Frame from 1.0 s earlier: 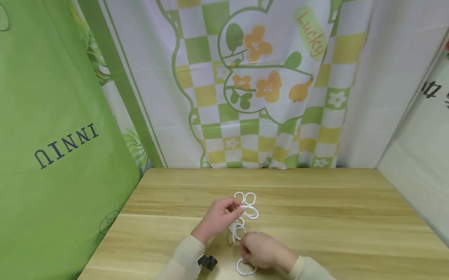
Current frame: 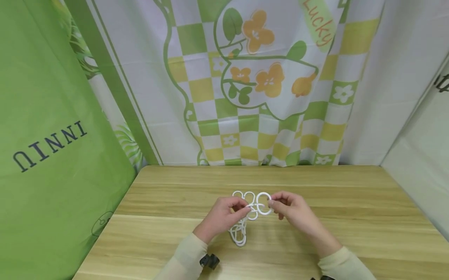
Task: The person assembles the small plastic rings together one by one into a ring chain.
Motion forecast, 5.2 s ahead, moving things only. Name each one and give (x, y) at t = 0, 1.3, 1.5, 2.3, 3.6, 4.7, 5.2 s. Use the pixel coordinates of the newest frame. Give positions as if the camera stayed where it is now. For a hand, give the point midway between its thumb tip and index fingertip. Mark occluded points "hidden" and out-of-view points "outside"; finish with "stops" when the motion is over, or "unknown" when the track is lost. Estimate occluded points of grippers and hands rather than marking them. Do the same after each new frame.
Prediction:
white plastic ring chain: (240, 229) (243, 227) (243, 227) (243, 226) (234, 220) (236, 223) (237, 224)
white plastic ring: (264, 204) (261, 206) (261, 204) (249, 213) (234, 195) (248, 204) (248, 201)
white plastic ring: (251, 214) (251, 214) (251, 214) hidden (252, 217) (259, 193) (253, 198)
left hand: (253, 208) (252, 211) (252, 212) (247, 203) (230, 191) (244, 202) (245, 202)
right hand: (271, 201) (267, 206) (266, 205) (257, 211) (258, 212) (265, 191) (261, 196)

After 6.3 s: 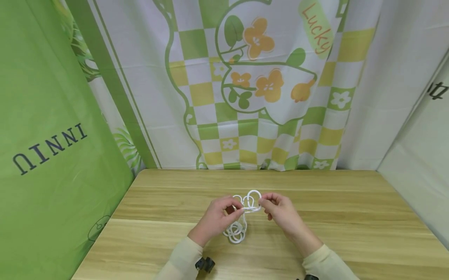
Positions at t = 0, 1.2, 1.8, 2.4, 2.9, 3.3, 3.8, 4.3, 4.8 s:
white plastic ring: (255, 201) (246, 202) (248, 206) (249, 208) (250, 210) (249, 212) (250, 214) stops
white plastic ring: (248, 202) (248, 202) (248, 202) (251, 205) (255, 212) (261, 208) (264, 205) (259, 208) (254, 210)

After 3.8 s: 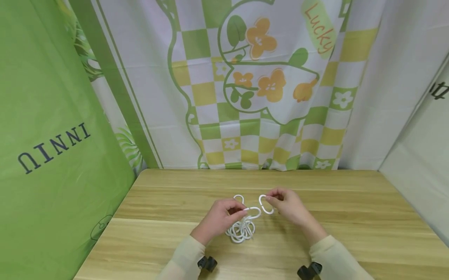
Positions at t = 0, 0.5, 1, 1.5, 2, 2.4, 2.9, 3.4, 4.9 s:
white plastic ring: (267, 205) (261, 207) (257, 209) (256, 209) (256, 206) (250, 203) (241, 200) (241, 201) (251, 209)
white plastic ring: (239, 201) (239, 201) (239, 201) (239, 201) (239, 201) (239, 201) (239, 201) hidden (262, 203)
left hand: (250, 212) (253, 214) (253, 215) (254, 216) (253, 215) (249, 209) (239, 199) (240, 200) (248, 208)
right hand: (269, 197) (264, 199) (260, 201) (261, 201) (260, 198) (257, 199) (253, 200) (248, 198) (269, 198)

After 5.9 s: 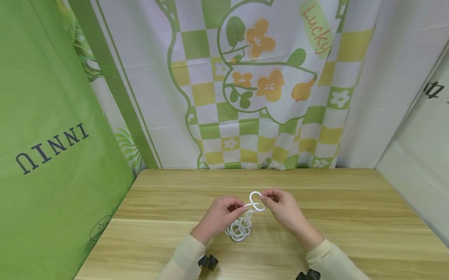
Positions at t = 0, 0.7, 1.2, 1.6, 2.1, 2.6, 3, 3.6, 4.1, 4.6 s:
white plastic ring chain: (241, 226) (243, 226) (243, 226) (242, 226) (242, 225) (243, 226) (244, 225) (245, 223) (252, 224) (262, 224)
white plastic ring: (257, 201) (258, 204) (257, 204) (257, 203) (257, 202) (256, 205) (257, 204) (260, 200) (274, 196) (297, 190)
left hand: (250, 208) (252, 211) (251, 209) (251, 209) (250, 207) (250, 206) (250, 206) (252, 208) (243, 214) (236, 224)
right hand: (263, 197) (263, 201) (263, 200) (263, 197) (263, 197) (261, 200) (263, 200) (267, 194) (279, 189) (301, 184)

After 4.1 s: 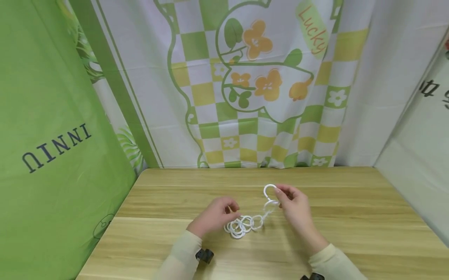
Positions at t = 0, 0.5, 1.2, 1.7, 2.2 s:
white plastic ring chain: (251, 221) (261, 221) (277, 213) (266, 219) (263, 217)
white plastic ring: (272, 194) (294, 187) (338, 187) (331, 208) (328, 220)
left hand: (243, 212) (235, 221) (223, 219) (208, 215) (205, 212)
right hand: (278, 187) (299, 182) (344, 182) (335, 200) (331, 214)

